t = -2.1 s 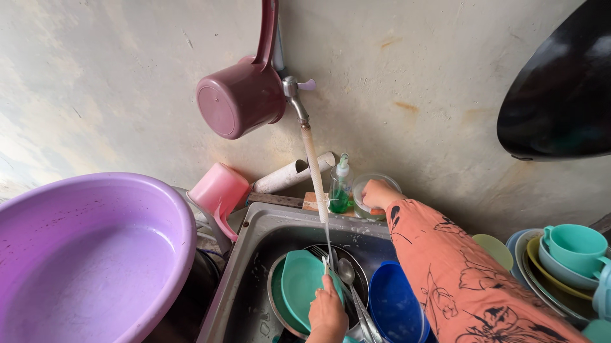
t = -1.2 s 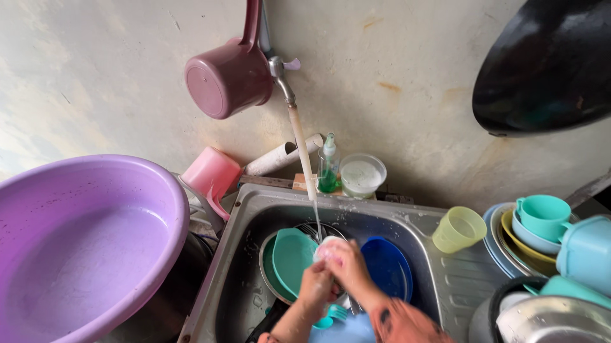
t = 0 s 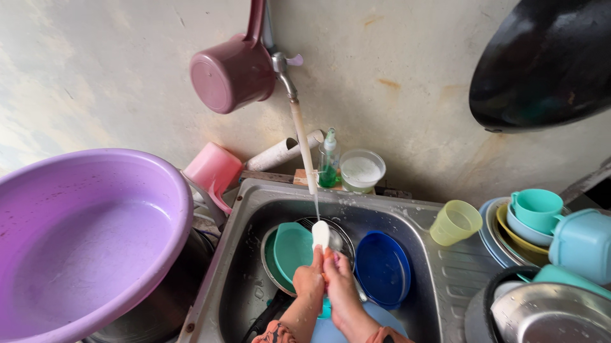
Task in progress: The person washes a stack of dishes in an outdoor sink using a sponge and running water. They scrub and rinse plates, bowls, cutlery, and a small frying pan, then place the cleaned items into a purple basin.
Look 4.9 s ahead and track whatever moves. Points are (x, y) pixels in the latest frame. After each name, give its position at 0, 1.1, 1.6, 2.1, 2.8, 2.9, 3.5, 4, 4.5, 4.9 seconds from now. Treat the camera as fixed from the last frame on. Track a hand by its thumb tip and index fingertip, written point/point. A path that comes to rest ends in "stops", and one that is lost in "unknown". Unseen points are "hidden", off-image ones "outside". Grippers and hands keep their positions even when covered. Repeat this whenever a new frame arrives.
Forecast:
orange sponge: (331, 257) (335, 266) (333, 272) (318, 244) (327, 251) (329, 252) (341, 255) (350, 257) (345, 255) (340, 253)
white rice paddle: (320, 240) (324, 318) stops
steel spoon: hidden (327, 237) (325, 257) (318, 254) (325, 239) (326, 259) (321, 268) (301, 280) hidden hidden
left hand: (318, 248)/(324, 274) (324, 288)/(319, 294) (330, 262)/(334, 267) (320, 266)/(320, 263) (321, 246)/(331, 258) (319, 239)/(326, 240) (328, 246)/(333, 253) (308, 243)/(306, 250) (326, 280)/(325, 277) (336, 251)/(341, 255)
right hand: (329, 263)/(323, 258) (339, 262)/(337, 252) (327, 281)/(330, 267) (322, 250)/(319, 238) (325, 245)/(323, 248) (323, 251)/(320, 254) (325, 286)/(322, 277) (342, 266)/(343, 261) (338, 284)/(339, 266) (341, 279)/(337, 258)

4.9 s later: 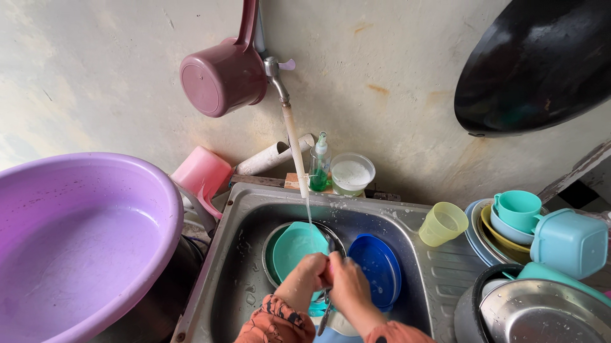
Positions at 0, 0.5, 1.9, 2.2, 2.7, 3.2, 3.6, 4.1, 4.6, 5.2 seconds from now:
orange sponge: (336, 257) (330, 254) (317, 256) (319, 241) (324, 263) (328, 285) (356, 329) (343, 258) (337, 290) (325, 240)
small steel ladle: (328, 281) (319, 249) (318, 272) (316, 255) (299, 253) (332, 265) (311, 266) (358, 306) hidden hidden
steel spoon: hidden (330, 287) (330, 287) (330, 287) (330, 287) (330, 287) (330, 287) (330, 287) (326, 268) (329, 257)
left hand: (330, 256)/(335, 259) (318, 256)/(321, 264) (313, 275)/(319, 282) (310, 270)/(320, 284) (304, 253)/(301, 266) (329, 235)/(332, 243) (309, 212)/(310, 228) (338, 314)/(335, 307) (319, 268)/(316, 262) (328, 259)/(333, 256)
right hand: (336, 283)/(332, 262) (328, 242)/(330, 233) (312, 267)/(302, 262) (322, 224)/(309, 226) (305, 257)/(298, 266) (329, 269)/(324, 284) (352, 308)/(357, 318) (347, 262)/(340, 250) (338, 293)/(331, 282) (324, 242)/(320, 233)

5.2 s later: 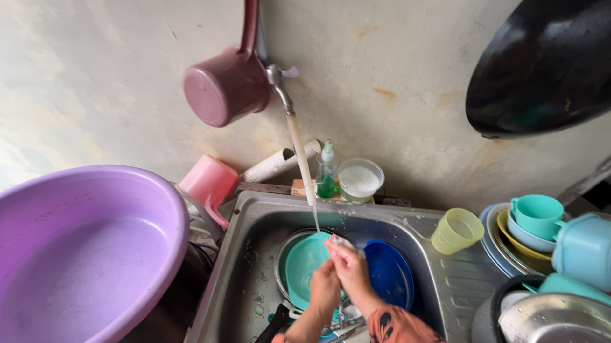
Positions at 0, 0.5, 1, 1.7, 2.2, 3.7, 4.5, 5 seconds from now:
orange sponge: (335, 246) (336, 280) (372, 229) (352, 240) (337, 249) (326, 259) hidden hidden
teal plastic bowl: (309, 266) (309, 266) (309, 266) (309, 266) (323, 276) (303, 270) (333, 277) (334, 284)
steel spoon: (338, 267) (330, 295) hidden hidden hidden hidden hidden hidden
left hand: (338, 264)/(343, 261) (332, 254)/(318, 270) (337, 309)/(332, 305) (327, 233)/(326, 227) (313, 244)/(300, 237) (277, 250)/(276, 248) (299, 255)/(299, 264) (300, 257)/(300, 266)
right hand: (334, 247)/(329, 239) (345, 269)/(330, 262) (375, 219)/(372, 207) (350, 178)/(347, 176) (327, 240)/(326, 236) (322, 265)/(315, 266) (305, 279)/(305, 269) (309, 280)/(305, 269)

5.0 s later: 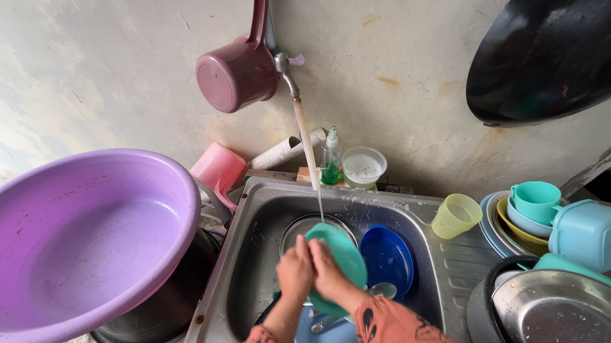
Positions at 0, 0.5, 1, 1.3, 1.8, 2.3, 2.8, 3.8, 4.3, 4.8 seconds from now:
orange sponge: hidden (336, 223) (311, 226) hidden hidden hidden hidden (330, 258) (305, 275) (334, 285)
teal plastic bowl: (333, 266) (319, 253) (315, 273) (300, 249) (334, 311) (321, 319) (321, 319) (321, 319) (321, 319) (316, 332)
small steel spoon: hidden hidden hidden hidden hidden hidden (319, 267) (328, 255) (304, 258) (310, 300)
left hand: (302, 241)/(302, 251) (322, 259)/(327, 267) (327, 260)/(334, 264) (316, 257)/(320, 259) (322, 285)/(319, 279) (284, 263)/(275, 254) (322, 271)/(325, 271) (324, 271)/(330, 268) (306, 277)/(307, 281) (292, 328)/(292, 311)
right hand: (310, 262)/(307, 251) (337, 218)/(328, 206) (304, 233)/(299, 226) (323, 248)/(322, 240) (361, 281)/(362, 265) (343, 308)/(330, 299) (323, 273)/(321, 266) (326, 256)/(325, 243) (306, 253)/(300, 265) (322, 276)/(324, 282)

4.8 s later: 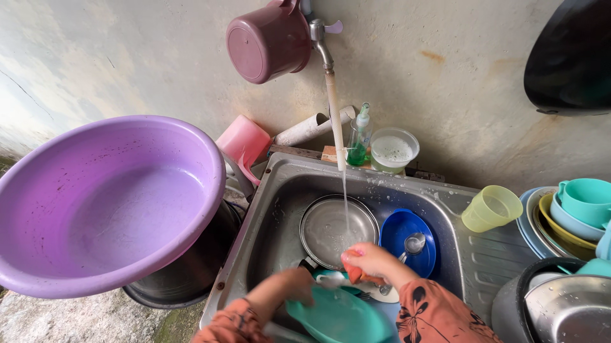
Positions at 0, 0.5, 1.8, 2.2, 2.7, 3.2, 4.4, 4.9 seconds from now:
orange sponge: (355, 268) (357, 263) (401, 252) (341, 240) (408, 271) hidden hidden (397, 183)
teal plastic bowl: (336, 313) (273, 253) (276, 247) stops
dark blue plastic bowl: (408, 245) (408, 245) (408, 245) (408, 245) (416, 240) (419, 247) (381, 196) (355, 212)
small steel ladle: (411, 247) (411, 247) (372, 230) (286, 260) (296, 253) stops
left hand: (310, 305)/(310, 289) (268, 231)/(267, 216) (356, 250)/(357, 247) (285, 276)/(281, 271) (398, 253)/(390, 259) (388, 253)/(385, 256) (357, 191)/(355, 183) (332, 220)/(326, 199)
right hand: (344, 257)/(345, 264) (347, 252)/(346, 251) (398, 247)/(398, 236) (344, 244)/(345, 229) (400, 275)/(400, 264) (422, 248)/(420, 241) (389, 159)/(380, 146) (395, 175)/(389, 167)

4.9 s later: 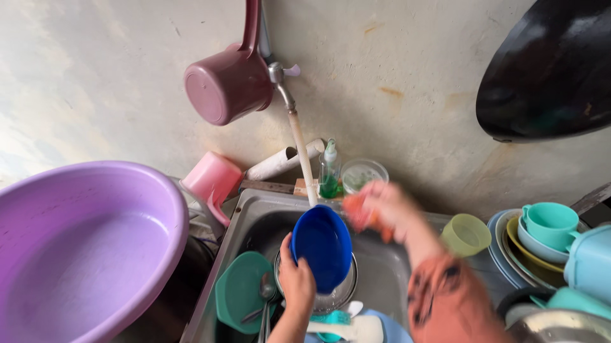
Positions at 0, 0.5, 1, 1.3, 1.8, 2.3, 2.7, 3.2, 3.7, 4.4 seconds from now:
orange sponge: (364, 212) (331, 289) (333, 284) (335, 281) (337, 275) (337, 275) (349, 257) (327, 264) (346, 261) (336, 297)
dark blue plastic bowl: (321, 248) (333, 284) (328, 284) (326, 280) (336, 256) (331, 249) (346, 280) (351, 282) (320, 259) (319, 246)
left hand: (301, 255)/(294, 233) (304, 278)/(304, 270) (297, 271)/(298, 267) (295, 265)/(296, 263) (313, 264)/(299, 245) (312, 268)/(299, 238) (322, 262)/(318, 251) (323, 264)/(324, 255) (312, 272)/(318, 267) (314, 248)/(308, 258)
right hand: (361, 204)/(355, 196) (335, 295)/(332, 292) (312, 317)/(309, 311) (316, 310)/(322, 308) (332, 294)/(330, 290) (322, 301)/(324, 294) (349, 286)/(340, 270) (329, 272)/(330, 260) (351, 276)/(336, 252) (349, 267)/(338, 260)

